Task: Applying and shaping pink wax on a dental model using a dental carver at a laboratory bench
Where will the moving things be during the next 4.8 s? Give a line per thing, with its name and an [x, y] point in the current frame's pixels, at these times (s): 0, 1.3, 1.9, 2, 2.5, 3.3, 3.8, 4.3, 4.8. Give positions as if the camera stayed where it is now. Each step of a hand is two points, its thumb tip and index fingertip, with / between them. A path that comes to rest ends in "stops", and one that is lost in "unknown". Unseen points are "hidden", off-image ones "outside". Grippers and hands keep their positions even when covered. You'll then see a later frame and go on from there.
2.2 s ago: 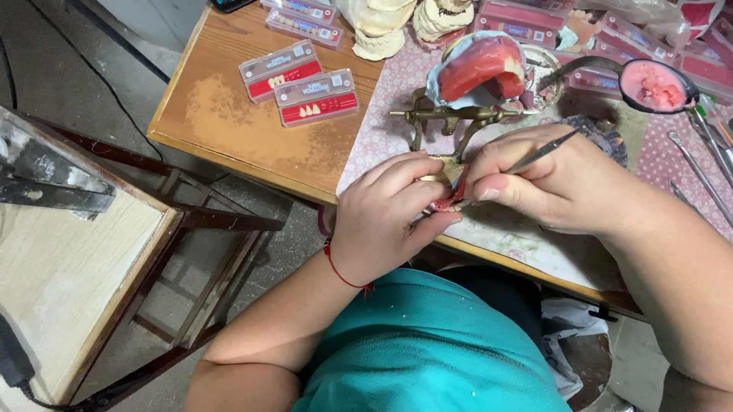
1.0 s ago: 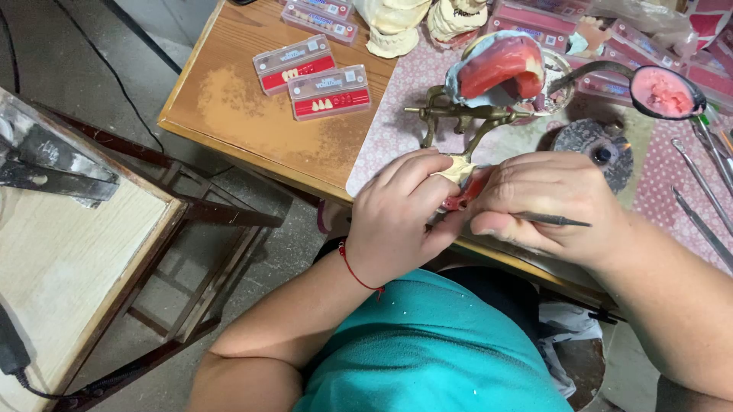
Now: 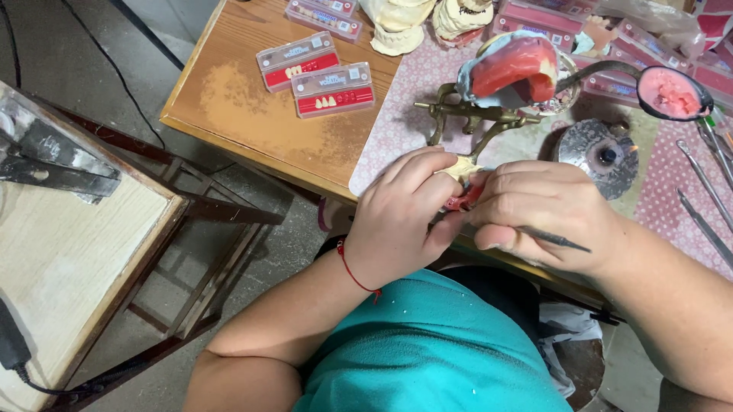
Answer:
metal dental wax carver: [527, 230] [557, 187] [549, 173] [550, 173] [547, 176] [543, 175] [557, 171] [552, 177] [554, 181]
right hand: [484, 240]/[469, 221] [513, 201]/[494, 200] [512, 184]/[493, 187] [510, 184]/[492, 189] [505, 190]/[489, 193] [503, 189]/[486, 194] [520, 184]/[496, 188] [518, 188]/[496, 191] [518, 191]/[496, 194]

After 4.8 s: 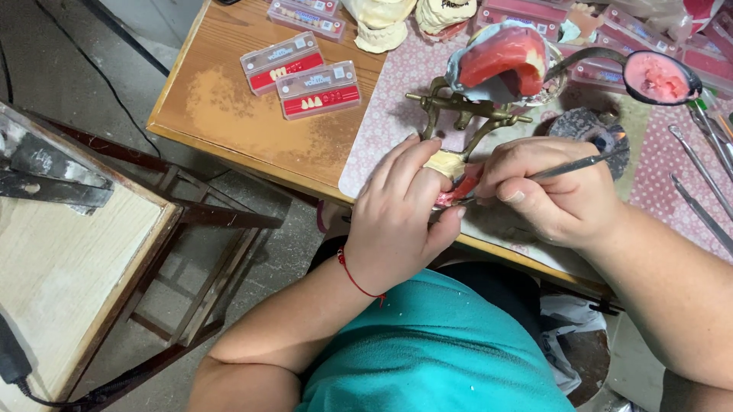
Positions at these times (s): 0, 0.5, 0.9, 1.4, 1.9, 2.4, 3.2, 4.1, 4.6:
brass articulator with pink wax dental models: [472, 113] [472, 114] [472, 114] [479, 116] [480, 130] [493, 190] [485, 190] [489, 185] [472, 195]
metal dental wax carver: [542, 175] [541, 178] [547, 170] [665, 223] [509, 192] [576, 207] [566, 213] [608, 214] [593, 297]
left hand: [458, 205]/[440, 190] [453, 205]/[440, 193] [459, 206]/[441, 192] [451, 215]/[435, 166] [555, 28]/[567, 53] [513, 171]/[535, 140] [470, 280]/[515, 129] [506, 255]/[508, 121] [496, 252]/[515, 153]
right hand: [505, 187]/[485, 191] [503, 190]/[484, 194] [512, 183]/[487, 185] [590, 194]/[566, 168] [437, 224]/[491, 202] [496, 259]/[558, 214] [511, 250]/[549, 216] [499, 258]/[560, 241] [474, 258]/[499, 236]

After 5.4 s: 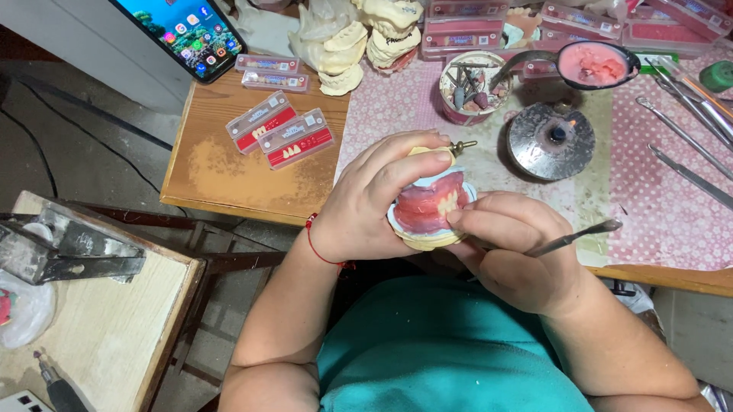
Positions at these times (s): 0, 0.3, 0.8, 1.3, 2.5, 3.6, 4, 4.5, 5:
brass articulator with pink wax dental models: [431, 199] [430, 199] [429, 199] [433, 197] [432, 206] [434, 206] [435, 205] [435, 204] [432, 180]
metal dental wax carver: [544, 250] [551, 249] [552, 243] [554, 237] [539, 251] [526, 267] [525, 266] [561, 257] [554, 250]
left hand: [461, 242]/[443, 162] [460, 247]/[444, 161] [455, 240]/[442, 158] [443, 276]/[448, 153] [431, 295]/[441, 161] [438, 291]/[444, 162] [437, 291]/[444, 163] [429, 293]/[439, 156] [419, 189]/[405, 105]
right hand: [451, 242]/[479, 252] [449, 244]/[496, 264] [446, 246]/[484, 254] [452, 246]/[498, 257] [449, 255]/[480, 266] [455, 255]/[486, 275] [455, 255]/[487, 274] [477, 282]/[509, 277] [559, 291]/[554, 211]

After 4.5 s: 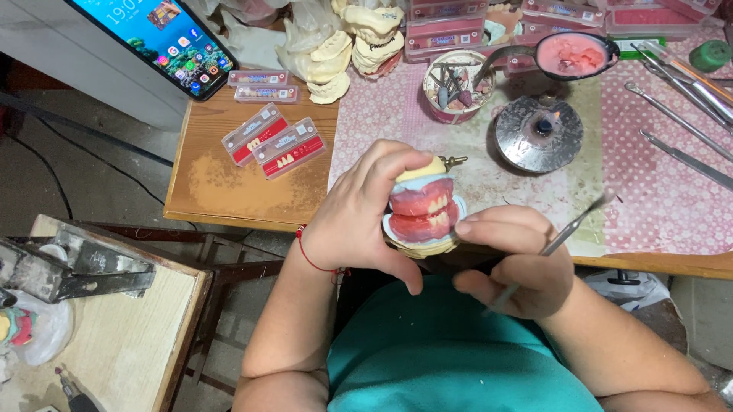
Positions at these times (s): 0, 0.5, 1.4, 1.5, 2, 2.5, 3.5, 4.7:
brass articulator with pink wax dental models: [423, 206] [417, 183] stops
metal dental wax carver: [549, 252] [539, 245] [494, 284] [494, 284] [494, 285] [496, 276] [495, 273] [514, 257]
left hand: [422, 294]/[422, 159] [399, 193]/[386, 111] [451, 244]/[425, 203] [450, 242]/[424, 203] [450, 243]/[424, 200] [450, 240]/[428, 203] [448, 241]/[425, 204] [450, 244]/[430, 198]
right hand: [467, 280]/[500, 274] [546, 286]/[537, 206] [450, 263]/[476, 273] [449, 263]/[474, 273] [450, 258]/[474, 274] [451, 255]/[472, 271] [451, 253]/[471, 269] [477, 271]/[483, 253]

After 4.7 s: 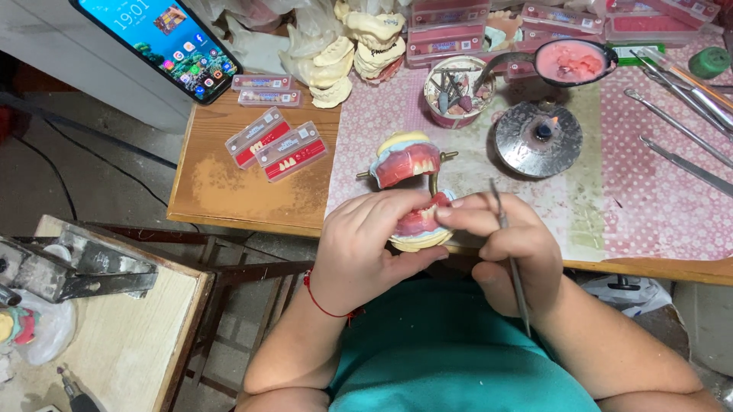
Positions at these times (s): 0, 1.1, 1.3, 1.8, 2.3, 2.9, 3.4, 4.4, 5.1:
metal dental wax carver: [511, 257] [495, 225] [494, 225] [493, 228] [499, 221] [493, 211] [496, 206] [506, 208] [505, 211]
left hand: [448, 244]/[428, 199] [432, 257]/[405, 168] [431, 257]/[404, 167] [427, 274]/[404, 159] [403, 253]/[381, 105] [438, 268]/[376, 198] [446, 264]/[394, 202] [445, 262]/[398, 208] [444, 260]/[398, 209]
right hand: [474, 271]/[480, 253] [440, 249]/[483, 222] [439, 250]/[482, 223] [436, 252]/[483, 225] [441, 246]/[480, 214] [441, 214]/[479, 206] [443, 215]/[483, 201] [446, 209]/[489, 202] [441, 209]/[486, 204]

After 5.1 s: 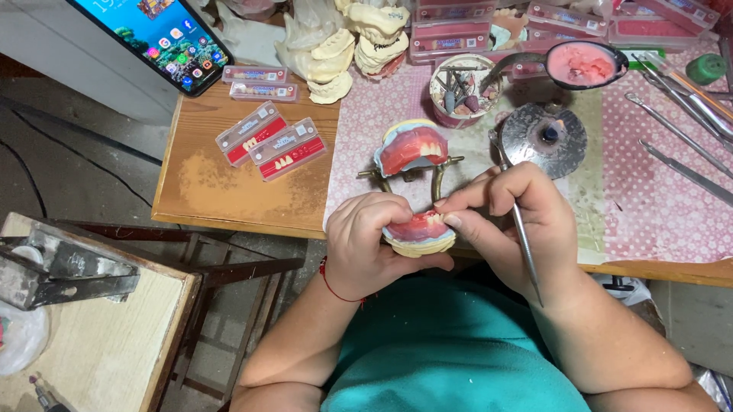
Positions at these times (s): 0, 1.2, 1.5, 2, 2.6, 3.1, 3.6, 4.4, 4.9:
brass articulator with pink wax dental models: [416, 187] [415, 188] [415, 188] [415, 188] [416, 188] [417, 193] [421, 205] stops
metal dental wax carver: [519, 219] [515, 207] [521, 205] [514, 207] [528, 207] [499, 216] [502, 223] [508, 257] [509, 257]
left hand: [452, 266]/[405, 214] [452, 269]/[404, 216] [452, 270]/[404, 218] [451, 270]/[405, 218] [450, 277]/[396, 213] [426, 292]/[387, 130] [431, 264]/[408, 164] stops
right hand: [452, 215]/[499, 211] [446, 210]/[495, 199] [450, 211]/[497, 197] [450, 210]/[495, 201] [459, 206]/[507, 197] [447, 261]/[489, 212] [444, 257]/[494, 220] [446, 257]/[499, 265] [444, 256]/[498, 265]

